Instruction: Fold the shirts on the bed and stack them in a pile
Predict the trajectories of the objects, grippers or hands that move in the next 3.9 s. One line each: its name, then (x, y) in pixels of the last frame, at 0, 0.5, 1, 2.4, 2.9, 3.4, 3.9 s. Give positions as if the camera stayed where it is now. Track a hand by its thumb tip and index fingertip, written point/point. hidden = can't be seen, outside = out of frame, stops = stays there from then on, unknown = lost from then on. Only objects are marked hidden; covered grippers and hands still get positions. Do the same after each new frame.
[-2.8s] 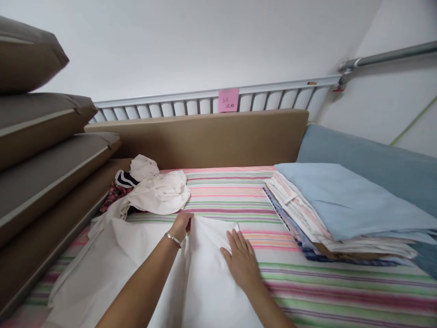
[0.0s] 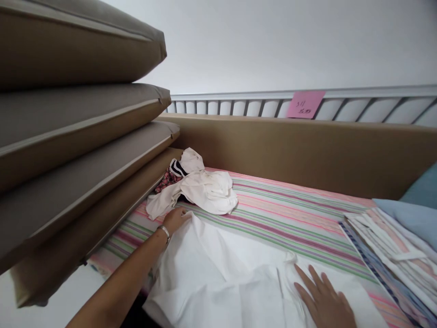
white shirt: (239, 282) (250, 297) (247, 295) (268, 325) (267, 318) outside (207, 322)
left hand: (189, 215)/(185, 215) (197, 217)/(192, 220) (190, 215)/(191, 219) outside/(262, 291) (149, 311)/(145, 291) (196, 324)/(193, 289) (179, 280)/(201, 271)
right hand: (298, 285)/(296, 268) (287, 284)/(282, 262) (249, 294)/(244, 269) unknown

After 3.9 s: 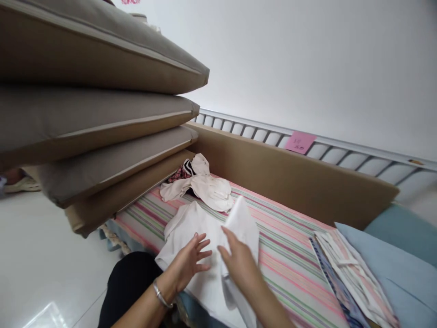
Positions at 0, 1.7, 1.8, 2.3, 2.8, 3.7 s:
white shirt: (212, 260) (200, 239) (211, 225) (252, 265) (246, 272) (265, 279)
left hand: (197, 234)/(208, 236) (189, 210)/(187, 207) (199, 199)/(196, 198) (216, 245)/(223, 250) (216, 263)/(209, 260) (256, 253)/(249, 253)
right hand: (223, 248)/(221, 229) (234, 225)/(234, 223) (250, 220)/(249, 216) (317, 290)/(312, 290) (305, 315)/(295, 291) outside/(315, 321)

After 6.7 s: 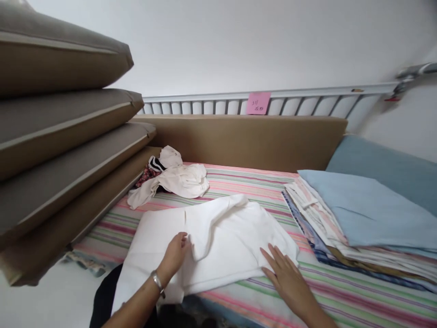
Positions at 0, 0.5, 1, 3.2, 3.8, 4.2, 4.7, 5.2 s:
white shirt: (201, 248) (202, 242) (206, 237) (199, 241) (188, 243) (189, 247) (195, 247) (199, 245)
left hand: (188, 242)/(188, 235) (196, 222)/(189, 214) (205, 235)/(213, 234) unknown
right hand: (263, 269)/(260, 250) (261, 215)/(256, 210) (248, 196)/(243, 194) (229, 221)/(229, 211) (296, 256)/(296, 248) (295, 260)/(299, 266) (261, 260)/(258, 245) (249, 206)/(244, 214)

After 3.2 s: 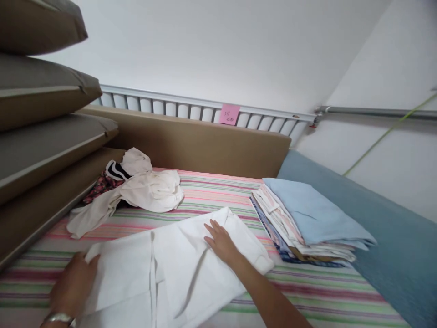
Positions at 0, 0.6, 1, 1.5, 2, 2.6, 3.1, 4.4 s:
white shirt: (174, 269) (161, 277) (161, 282) (170, 279) (175, 276) (177, 280) (184, 281) (189, 277)
right hand: (207, 238)/(206, 225) (269, 265)/(267, 254) (267, 267)/(270, 272) (240, 277)/(236, 259) (226, 218)/(220, 226) (223, 215)/(225, 213) (203, 232)/(204, 220) (170, 290)/(167, 271)

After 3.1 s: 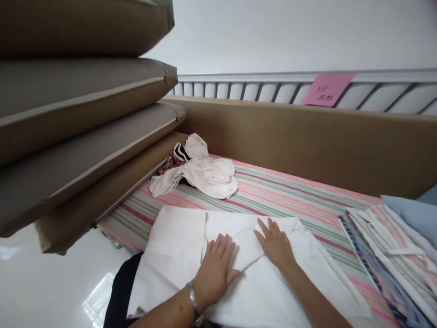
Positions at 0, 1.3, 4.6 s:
white shirt: (232, 269) (241, 271) (240, 268)
left hand: (237, 270)/(235, 244) (179, 244)/(174, 242) unknown
right hand: (258, 231)/(261, 219) (219, 270)/(217, 252) (210, 241)/(212, 225)

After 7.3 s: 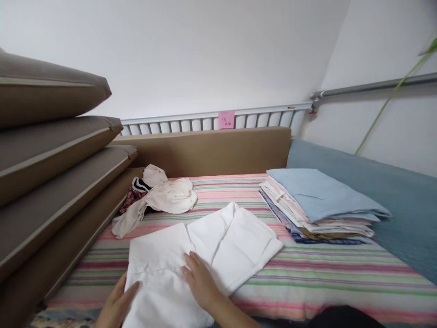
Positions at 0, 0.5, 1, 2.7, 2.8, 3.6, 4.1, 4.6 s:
white shirt: (195, 260) (230, 241) (233, 244) (217, 252) stops
left hand: (142, 274)/(141, 264) (238, 220)/(232, 211) (222, 253)/(221, 242) unknown
right hand: (184, 267)/(185, 254) (250, 232)/(227, 231) (245, 231)/(246, 229) (229, 205)/(225, 200) (233, 207)/(229, 203) (244, 244)/(250, 252) (247, 243)/(252, 249) (254, 259)/(253, 270)

